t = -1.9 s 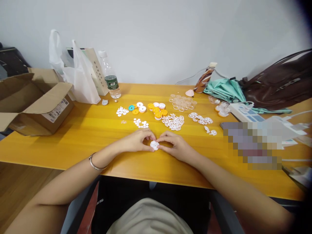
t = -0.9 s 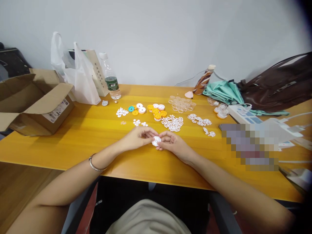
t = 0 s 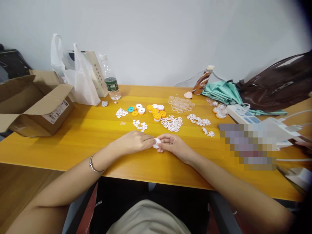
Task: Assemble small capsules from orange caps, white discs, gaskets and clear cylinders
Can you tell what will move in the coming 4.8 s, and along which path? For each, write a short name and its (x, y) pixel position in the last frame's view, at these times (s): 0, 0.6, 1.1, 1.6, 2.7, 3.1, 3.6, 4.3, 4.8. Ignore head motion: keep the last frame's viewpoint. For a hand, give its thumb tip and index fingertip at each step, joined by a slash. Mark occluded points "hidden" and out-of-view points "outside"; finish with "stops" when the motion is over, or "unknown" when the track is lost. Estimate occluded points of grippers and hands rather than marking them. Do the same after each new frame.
white round disc base: (156, 143) (156, 142) (157, 136) (157, 137) (156, 136) (162, 131) (167, 128) (165, 128) (164, 129)
orange cap: hidden hidden hidden hidden hidden hidden (157, 111) (154, 126) (157, 129)
left hand: (151, 142)/(153, 143) (156, 139)/(158, 140) (155, 134)/(156, 132) (157, 134)/(156, 133) (158, 132)/(157, 133) (156, 121)/(157, 118) (159, 116)/(164, 110) (153, 131)/(156, 120) (157, 133)/(157, 126)
right hand: (156, 145)/(156, 141) (157, 145)/(157, 140) (159, 141)/(159, 136) (160, 139)/(158, 136) (162, 135)/(158, 135) (165, 130)/(163, 129) (171, 127)/(169, 125) (170, 127)/(167, 124) (168, 129)/(166, 126)

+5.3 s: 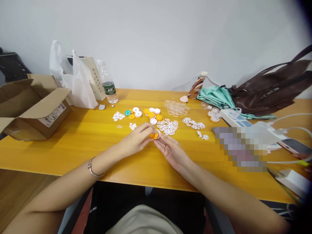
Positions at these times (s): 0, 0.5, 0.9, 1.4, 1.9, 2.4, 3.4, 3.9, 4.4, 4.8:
white round disc base: (157, 136) (156, 138) (153, 140) (149, 149) stops
orange cap: (155, 136) (153, 138) (152, 139) (149, 146) stops
white perforated gasket: (199, 134) (199, 134) (199, 134) (193, 132) (187, 129) (179, 126) (152, 131) (152, 132) (153, 133) (154, 135)
white perforated gasket: hidden hidden hidden hidden hidden hidden hidden hidden (171, 134) (161, 130)
left hand: (152, 138)/(158, 136) (152, 140)/(155, 138) (154, 143)/(158, 134) (149, 151)/(153, 146) (153, 157)/(154, 144) (152, 142)/(153, 135) (152, 136)/(152, 137) (153, 137)/(153, 137) (153, 137)/(153, 138) (153, 139)/(153, 140)
right hand: (160, 135)/(159, 133) (158, 138)/(158, 137) (158, 136)/(156, 137) (179, 121)/(179, 123) (195, 132)/(199, 132) (180, 126)/(180, 122) (177, 134)/(174, 132) (176, 131)/(177, 132) (170, 130)/(172, 130) (162, 132)/(163, 128)

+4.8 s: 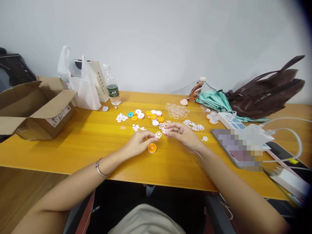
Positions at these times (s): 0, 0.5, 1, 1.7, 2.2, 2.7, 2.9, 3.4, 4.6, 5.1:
white perforated gasket: (164, 131) (161, 132) (159, 135) (159, 136) (157, 134) (155, 130) (156, 130) (156, 131) hidden hidden
white perforated gasket: hidden hidden hidden hidden hidden hidden hidden (177, 129) (161, 133) (161, 132)
right hand: (166, 133)/(166, 129) (161, 134)/(157, 132) (160, 137)/(156, 134) (160, 138)/(161, 135) (163, 134)/(160, 129) (179, 134)/(178, 131) (178, 133)/(179, 134) (178, 130)/(180, 129) (163, 135)/(159, 131) (163, 134)/(160, 130)

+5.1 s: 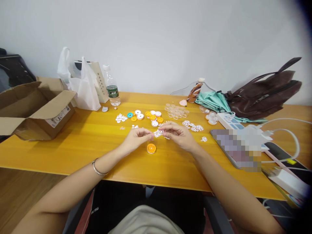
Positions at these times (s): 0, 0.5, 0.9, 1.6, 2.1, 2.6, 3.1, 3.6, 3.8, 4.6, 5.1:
white round disc base: (151, 151) (151, 151) (151, 151) (151, 151) (151, 151) (151, 151) (153, 144) hidden hidden hidden hidden
orange cap: (151, 148) (151, 148) (151, 148) (151, 148) (151, 148) (151, 148) (153, 141) (153, 139) (153, 140) (154, 138) (155, 134)
white perforated gasket: (157, 134) (156, 134) (155, 135) (155, 136) (153, 135) (150, 135) (151, 135) (152, 134) (152, 134) (152, 134) (151, 131)
left hand: (154, 136)/(154, 137) (154, 136)/(154, 137) (154, 137)/(154, 138) (154, 136)/(154, 138) (155, 137)/(153, 136) (151, 134)/(150, 133) (152, 135)/(151, 133) (152, 134)/(151, 133) (152, 135)/(150, 134) (152, 136)/(150, 133) (152, 137)/(151, 129)
right hand: (162, 134)/(159, 131) (160, 135)/(156, 132) (159, 135)/(155, 133) (155, 139)/(155, 135) (154, 139)/(157, 132) (154, 150)/(155, 138) (151, 148)/(151, 140) (152, 145)/(150, 137) (151, 146)/(149, 137) (152, 145)/(152, 133) (154, 141)/(156, 129)

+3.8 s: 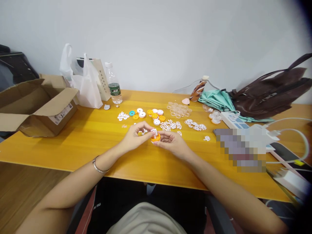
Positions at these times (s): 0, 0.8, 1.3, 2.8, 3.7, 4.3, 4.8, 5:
orange cap: (156, 138) (156, 136) (158, 132) (162, 130) (161, 131) (162, 134) (160, 136) (158, 138)
white perforated gasket: (154, 133) (155, 132) (153, 129) (162, 129) (160, 128) hidden hidden hidden
clear plastic cylinder: hidden hidden hidden hidden (159, 117) (158, 129) stops
left hand: (155, 133)/(152, 132) (154, 134)/(153, 131) (155, 135)/(153, 127) (165, 104)/(168, 99) (159, 112)/(159, 107) (158, 131)/(160, 125) (160, 132)/(156, 126) (158, 130)/(160, 125)
right hand: (154, 144)/(151, 136) (155, 143)/(154, 131) (156, 139)/(159, 127) (161, 136)/(162, 127) (161, 136)/(160, 127) (158, 139)/(158, 131) (157, 139)/(155, 132) (157, 139)/(155, 135)

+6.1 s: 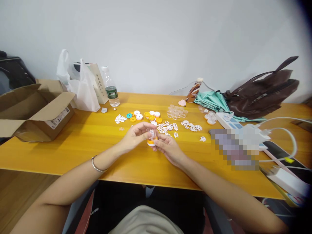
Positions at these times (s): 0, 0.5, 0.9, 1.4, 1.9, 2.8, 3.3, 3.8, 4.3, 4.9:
left hand: (153, 134)/(156, 128) (151, 134)/(156, 124) (149, 132)/(155, 121) (153, 140)/(149, 122) (151, 134)/(152, 121) (155, 138)/(155, 130) (152, 144)/(157, 137) (152, 142)/(158, 140) (155, 139)/(156, 138) (153, 141)/(158, 141)
right hand: (153, 142)/(150, 139) (152, 142)/(150, 141) (151, 142)/(150, 140) (150, 144)/(152, 136) (151, 143)/(151, 137) (151, 144)/(151, 139) (153, 145)/(151, 143) (155, 144)/(152, 146) (156, 141)/(153, 144) (159, 141)/(151, 144)

